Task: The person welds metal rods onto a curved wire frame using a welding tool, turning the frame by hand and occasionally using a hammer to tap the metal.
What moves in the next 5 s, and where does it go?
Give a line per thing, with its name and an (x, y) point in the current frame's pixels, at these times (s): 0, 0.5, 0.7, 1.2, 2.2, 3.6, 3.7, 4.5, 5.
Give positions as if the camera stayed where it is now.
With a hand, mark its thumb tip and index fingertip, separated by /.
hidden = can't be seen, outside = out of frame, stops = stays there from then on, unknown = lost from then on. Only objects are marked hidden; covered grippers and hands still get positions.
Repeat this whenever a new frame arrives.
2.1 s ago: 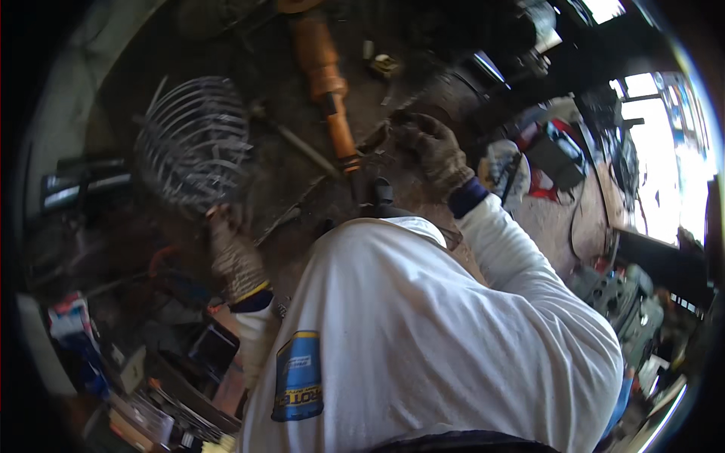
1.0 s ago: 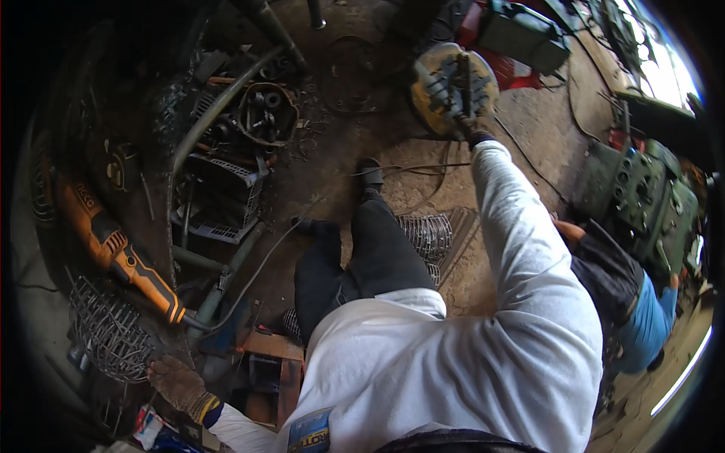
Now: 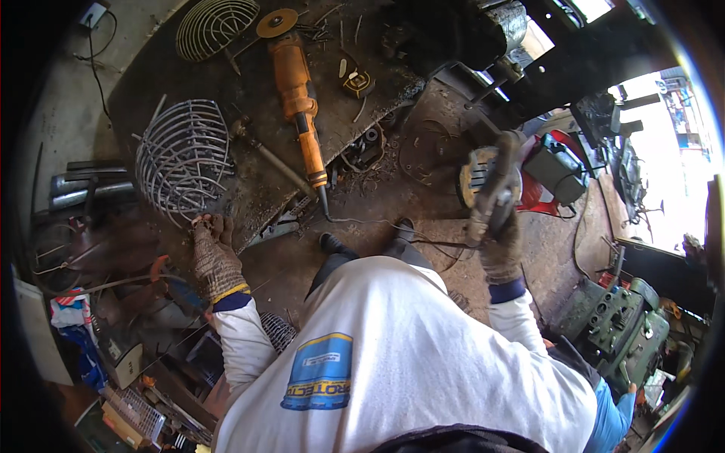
welding electrode holder: (494, 187) (462, 123) (439, 118) (454, 86) (458, 71) (459, 78) (461, 75) (357, 38) (237, 61)
left hand: (198, 221)/(202, 216) (204, 219)/(208, 214) (206, 221)/(205, 217) (207, 222)/(209, 215) (204, 219)/(208, 214) (207, 219)/(210, 213) (207, 218)/(209, 214) stops
right hand: (489, 218)/(499, 198) (469, 176)/(488, 136) (465, 161)/(472, 122) (482, 123)/(461, 92) (499, 103)/(452, 73) (489, 115)/(472, 76) (496, 122)/(471, 79) (356, 68)/(335, 20) (233, 81)/(219, 63)

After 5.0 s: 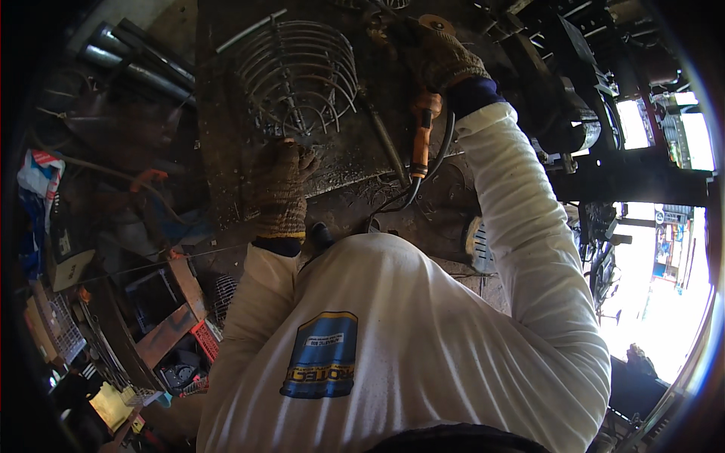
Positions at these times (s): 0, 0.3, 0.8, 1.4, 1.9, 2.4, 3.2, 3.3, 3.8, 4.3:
welding electrode holder: (397, 32) (393, 33) (399, 37) (398, 33) (407, 44) (491, 89) (467, 119) (461, 120) (446, 116) (442, 115)
curved wire frame: (297, 76) (291, 77) (296, 75) (293, 77) (285, 79) (293, 81) (297, 94) (297, 95) (300, 98) (301, 100)
left hand: (291, 146)/(289, 137) (293, 140)/(290, 132) (294, 143)/(291, 135) (290, 145)/(286, 137) (291, 148)/(290, 141) (291, 140)/(293, 135) (284, 153)/(286, 145) (281, 156)/(285, 147) (256, 167)/(279, 145) (276, 157)/(289, 143)
right hand: (397, 47)/(391, 23) (393, 43)/(392, 24) (402, 54)/(397, 30) (411, 50)/(408, 30) (423, 55)/(421, 36) (485, 132)/(500, 101) (468, 167)/(473, 126) (464, 166)/(469, 123) (451, 168)/(456, 116) (452, 160)/(455, 111)

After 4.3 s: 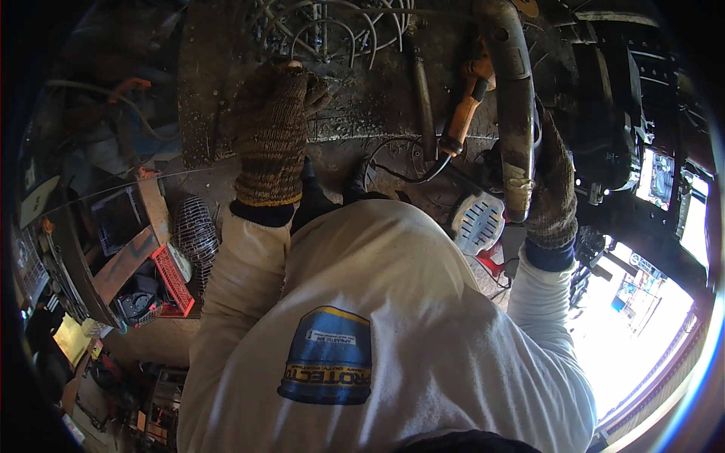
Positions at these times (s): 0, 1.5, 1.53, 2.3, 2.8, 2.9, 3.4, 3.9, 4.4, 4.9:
welding electrode holder: (513, 100) (504, 96) (505, 96) (501, 97) (515, 98) (514, 98) (502, 99) (497, 95) (515, 99) (498, 97)
left hand: (275, 81)/(297, 66) (257, 91)/(287, 69) (255, 92)/(286, 69) (273, 96)/(276, 75) (302, 85)/(288, 66) (303, 83)/(291, 65) (287, 82)/(293, 74) (286, 95)/(282, 76) (299, 96)/(294, 73) (298, 76)/(296, 69)
right hand: (506, 159)/(527, 102) (514, 143)/(523, 89) (514, 143)/(523, 89) (507, 158)/(527, 108) (528, 146)/(542, 101) (523, 144)/(536, 95) (512, 138)/(524, 86) (515, 133)/(522, 79) (532, 145)/(546, 97) (508, 139)/(521, 86)

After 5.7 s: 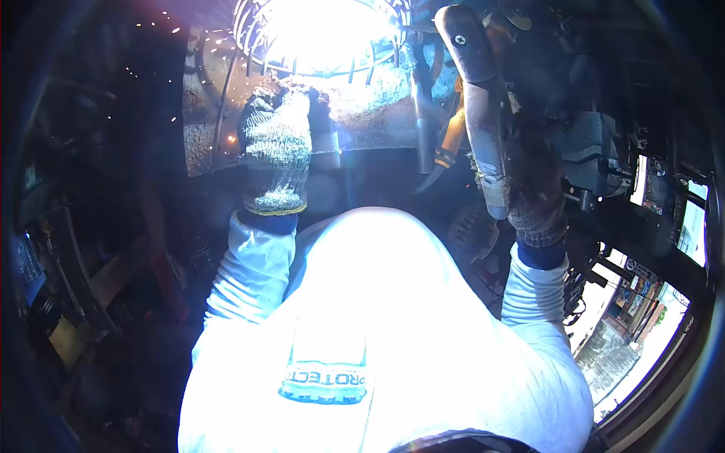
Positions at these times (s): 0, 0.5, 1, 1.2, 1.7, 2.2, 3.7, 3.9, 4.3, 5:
welding electrode holder: (481, 108) (493, 113) (482, 110) (482, 112) (553, 148) (597, 179) (469, 239) (461, 237) (479, 237) (483, 238)
curved wire frame: (325, 27) (337, 27) (328, 25) (331, 27) (325, 27) (334, 11) outside outside (323, 4) (335, 19)
left hand: (306, 103)/(302, 93) (310, 98)/(305, 85) (300, 94)/(302, 80) (300, 99)/(301, 85) (301, 106)/(299, 90) (301, 102)/(299, 86) (265, 114)/(244, 89) (221, 102)/(217, 80) (254, 111)/(254, 92) (295, 96)/(283, 88)
right hand: (497, 152)/(501, 111) (513, 154)/(532, 114) (499, 142)/(507, 95) (493, 146)/(500, 95) (517, 159)/(536, 136) (525, 229)/(554, 224) (448, 235)/(450, 239) (454, 236)/(453, 239) (476, 234)/(481, 240) (357, 89)/(391, 62)

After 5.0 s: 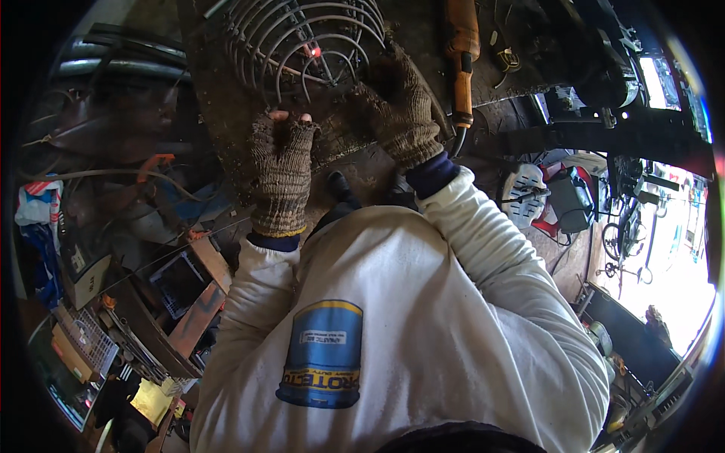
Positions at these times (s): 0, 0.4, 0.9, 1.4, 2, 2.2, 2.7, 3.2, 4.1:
left hand: (303, 117)/(290, 114) (308, 107)/(308, 106) (307, 104)/(314, 90) (309, 127)/(305, 100) (317, 134)/(314, 98) (312, 132)/(311, 103) (306, 137)/(306, 103) (308, 135)/(316, 101) (308, 131)/(311, 104)
right hand: (354, 90)/(373, 56) (348, 89)/(366, 60) (347, 88)/(367, 66) (350, 86)/(367, 72) (347, 87)/(345, 73) (350, 94)/(349, 68) (358, 87)/(377, 64) (351, 86)/(356, 69) (351, 87)/(354, 60)

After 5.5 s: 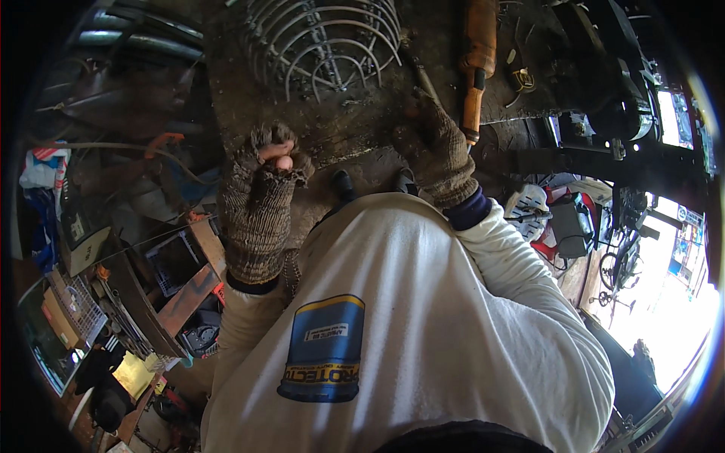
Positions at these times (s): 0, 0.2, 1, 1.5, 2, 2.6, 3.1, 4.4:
metal-handled hammer: (424, 79) (424, 79) (424, 79) (424, 79) (424, 79) (430, 82) (425, 80) (397, 149)
left hand: (283, 156)/(277, 141) (204, 190)/(205, 144) (276, 120)/(265, 106) (268, 123)/(261, 117) (268, 120)/(262, 116) (285, 108)/(278, 104) (284, 113)/(274, 105) (294, 96)/(262, 80)
right hand: (399, 135)/(411, 99) (397, 130)/(402, 99) (398, 130)/(406, 101) (384, 126)/(387, 91) (383, 113)/(386, 86) (420, 82)/(434, 70) (414, 83)/(426, 73) (412, 156)/(405, 119)

